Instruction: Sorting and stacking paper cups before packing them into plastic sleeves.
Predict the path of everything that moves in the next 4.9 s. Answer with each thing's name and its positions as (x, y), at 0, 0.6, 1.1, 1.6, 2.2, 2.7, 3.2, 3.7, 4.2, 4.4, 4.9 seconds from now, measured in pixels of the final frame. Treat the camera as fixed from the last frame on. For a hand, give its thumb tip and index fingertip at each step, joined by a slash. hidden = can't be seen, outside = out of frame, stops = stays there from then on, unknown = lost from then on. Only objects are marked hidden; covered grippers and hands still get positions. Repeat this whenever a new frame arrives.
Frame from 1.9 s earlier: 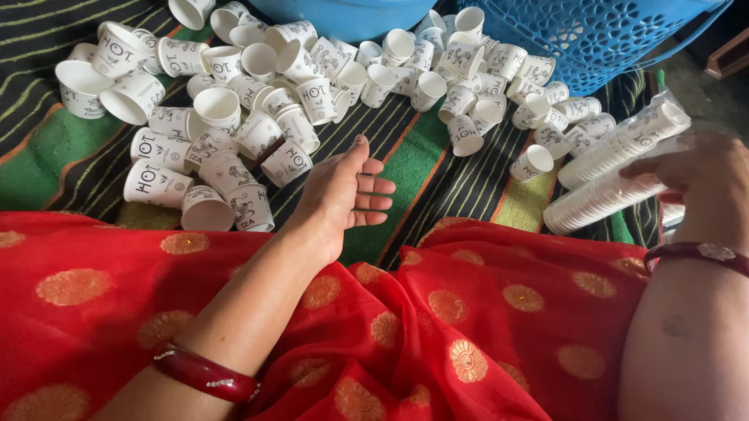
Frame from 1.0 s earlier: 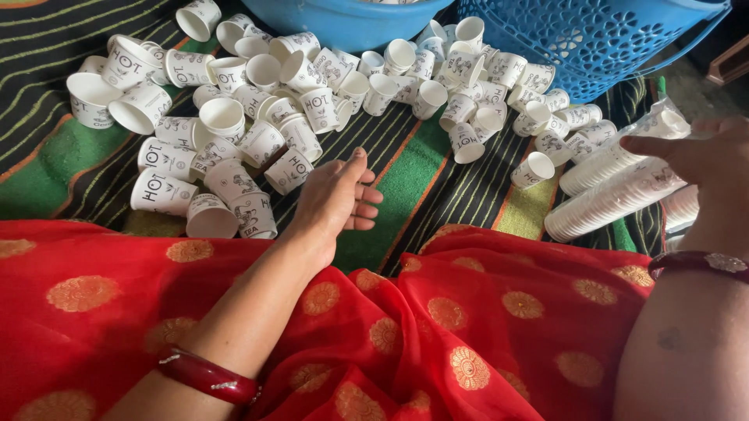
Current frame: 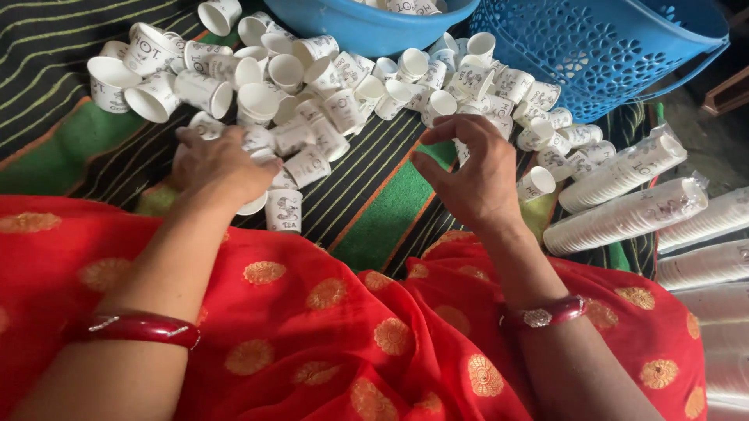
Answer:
stack of nested paper cups: hidden hidden (393, 191) (384, 173) (396, 171) (397, 165) (388, 159) (391, 153) (399, 148) (401, 144) (388, 153)
white printed paper cup: (283, 210) (359, 245) (365, 242) (365, 242) (365, 242) (365, 242) (365, 242) (365, 242) (372, 238) (364, 190) (364, 157)
white printed paper cup: (250, 201) (280, 205) (314, 209) (314, 209) (314, 164) (314, 126) (356, 147) hidden hidden hidden hidden
left hand: (274, 164)/(221, 128) (344, 193)/(345, 197) (376, 190)/(379, 186) (326, 176)/(307, 147) (311, 219)/(295, 194) (322, 147)/(290, 102) (359, 145)/(332, 127) (388, 166)/(378, 118) (372, 258)/(360, 212) (370, 208)/(354, 191) (385, 168)/(361, 147)
right hand: (417, 158)/(431, 141) (375, 193)/(383, 174) (384, 193)/(374, 153) (374, 187)/(380, 162) (397, 145)/(403, 145) (408, 140)/(408, 132) (406, 137)/(400, 151) (409, 134)/(399, 145) (416, 128)/(409, 139) (420, 125)/(413, 137) (400, 139)/(399, 146)

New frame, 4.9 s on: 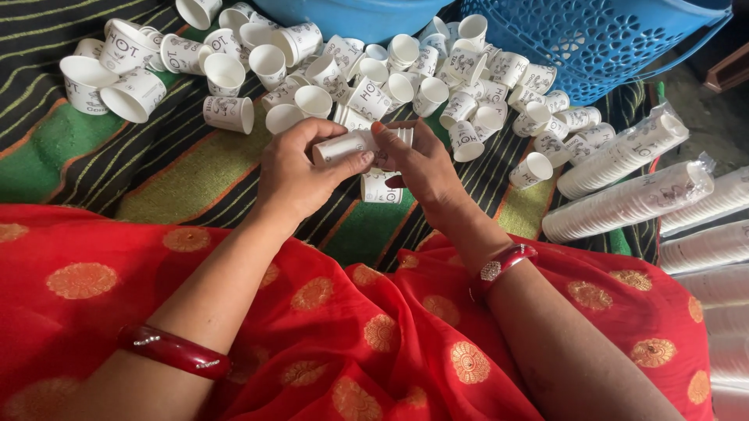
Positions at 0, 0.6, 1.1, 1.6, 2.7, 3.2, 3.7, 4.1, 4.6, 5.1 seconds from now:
stack of nested paper cups: (372, 143) (388, 151) (437, 101) (442, 104) (405, 130) (390, 141) (385, 153) (384, 158) (383, 160) (381, 146)
left hand: (369, 159)/(344, 138) (376, 126)/(370, 128) (386, 35)/(371, 27) (372, 124)/(352, 98) (343, 140)/(317, 96) (353, 170)/(348, 116) (370, 184)/(365, 130) (335, 203)/(344, 155) (335, 172)/(340, 160) (320, 161)/(328, 137)
right hand: (383, 127)/(385, 134) (393, 115)/(377, 129) (460, 70)/(442, 83) (466, 74)/(451, 86) (405, 102)/(409, 111) (382, 114)/(397, 119) (378, 122)/(386, 143) (373, 128)/(393, 138) (373, 129)/(392, 144) (383, 113)/(396, 128)

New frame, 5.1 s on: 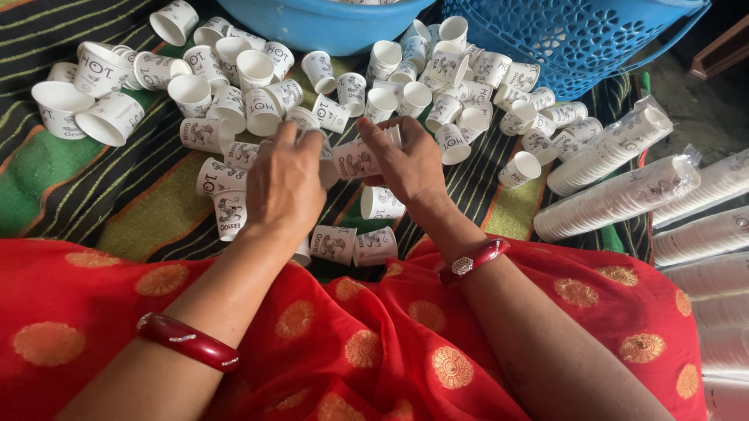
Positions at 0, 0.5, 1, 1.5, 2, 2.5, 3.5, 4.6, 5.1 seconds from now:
stack of nested paper cups: (363, 154) (353, 138) (353, 135) (357, 135) (360, 126) (363, 133) (361, 136) (354, 132) (354, 132)
left hand: (304, 171)/(311, 147) (301, 149)/(306, 121) (322, 162)/(323, 109) (329, 165)/(333, 110) (334, 166)/(309, 92) (324, 177)/(306, 102) (315, 180)/(315, 171) (332, 160)/(312, 104) (341, 165)/(327, 90)
right hand: (362, 121)/(378, 135) (348, 119)/(369, 117) (340, 122)/(363, 113) (349, 118)/(368, 113) (358, 110)/(385, 105) (346, 123)/(379, 111) (344, 127)/(377, 116) (339, 125)/(369, 107) (340, 123)/(368, 110)

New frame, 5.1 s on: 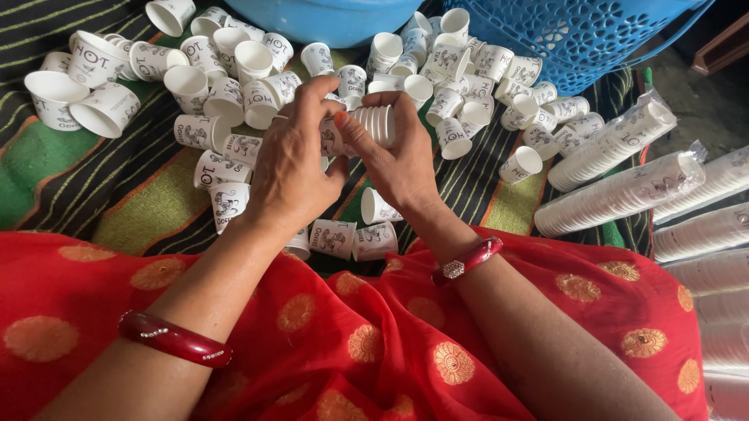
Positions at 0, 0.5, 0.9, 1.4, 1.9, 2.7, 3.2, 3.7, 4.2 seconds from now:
white printed paper cup: (242, 150) (242, 150) (242, 150) (242, 150) (242, 150) (275, 151) (288, 151) (286, 138) (296, 133)
left hand: (341, 161)/(327, 85) (327, 192)/(302, 144) (321, 181)/(307, 140) (323, 174)/(315, 114) (338, 168)/(340, 113) (285, 162)/(253, 117) (283, 176)/(260, 139) (305, 154)/(277, 118) (315, 158)/(281, 109)
right hand: (341, 119)/(369, 106) (344, 123)/(376, 109) (345, 124)/(376, 109) (336, 131)/(371, 115) (329, 147)/(367, 117) (324, 150)/(364, 118) (324, 152)/(364, 119) (328, 144)/(369, 115) (344, 126)/(383, 101)

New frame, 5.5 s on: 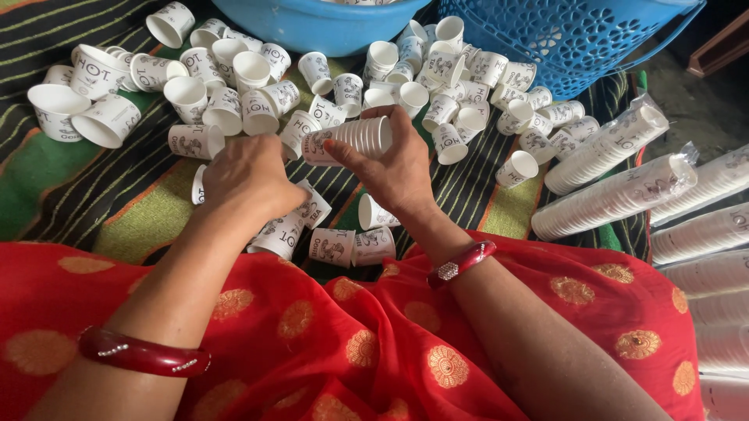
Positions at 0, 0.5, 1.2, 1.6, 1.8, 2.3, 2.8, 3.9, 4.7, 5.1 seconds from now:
white printed paper cup: (225, 217) (225, 217) (225, 217) (225, 217) (225, 217) (225, 217) (234, 232) (288, 153) hidden hidden
left hand: (301, 193)/(282, 159) (289, 223)/(279, 204) (285, 116)/(280, 127) (288, 117)/(286, 125) (292, 117)/(289, 127) (294, 121)/(284, 138) (262, 211)/(227, 185) (292, 179)/(287, 136) (305, 178)/(315, 127) (267, 183)/(231, 123)
right hand: (328, 147)/(369, 118) (326, 148)/(366, 118) (325, 144)/(365, 117) (327, 143)/(366, 115) (327, 142)/(367, 115) (319, 162)/(360, 123) (319, 164)/(359, 125) (321, 162)/(361, 123) (330, 163)/(373, 125) (329, 162)/(372, 125)

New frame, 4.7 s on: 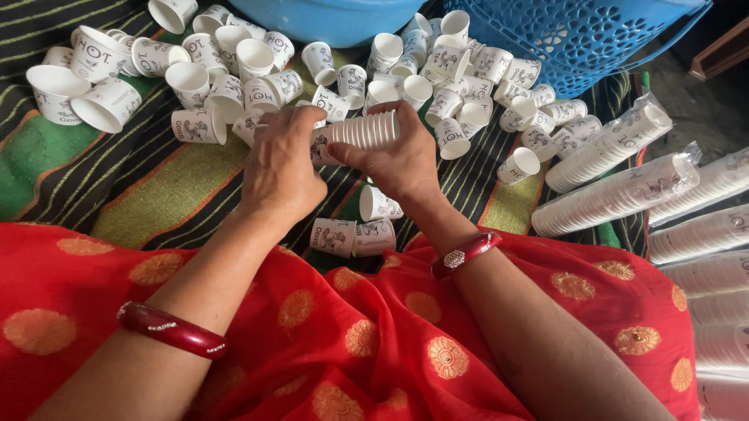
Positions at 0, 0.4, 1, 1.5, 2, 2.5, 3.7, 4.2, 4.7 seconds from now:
stack of nested paper cups: (351, 136) (346, 138) (345, 140) (344, 141) (346, 140) (349, 137) (363, 120) (362, 122) (356, 125)
white printed paper cup: (199, 126) (188, 127) hidden hidden (287, 136) (300, 146) hidden hidden hidden
white printed paper cup: (332, 236) (332, 236) (332, 236) (332, 236) (332, 236) (332, 236) (329, 247) (332, 233) (295, 142)
left hand: (307, 168)/(319, 116) (268, 173)/(232, 110) (246, 166)/(203, 113) (243, 175)/(223, 132) (285, 166)/(290, 109) (310, 171)/(309, 120) (368, 236)/(345, 211) (337, 268)/(343, 221) (319, 165)/(295, 125)
right hand: (333, 153)/(377, 116) (332, 152)/(376, 116) (330, 155)/(375, 119) (327, 156)/(372, 119) (331, 154)/(374, 119) (332, 152)/(378, 118) (349, 140)/(395, 107) (344, 143)/(394, 107) (340, 145)/(389, 105)

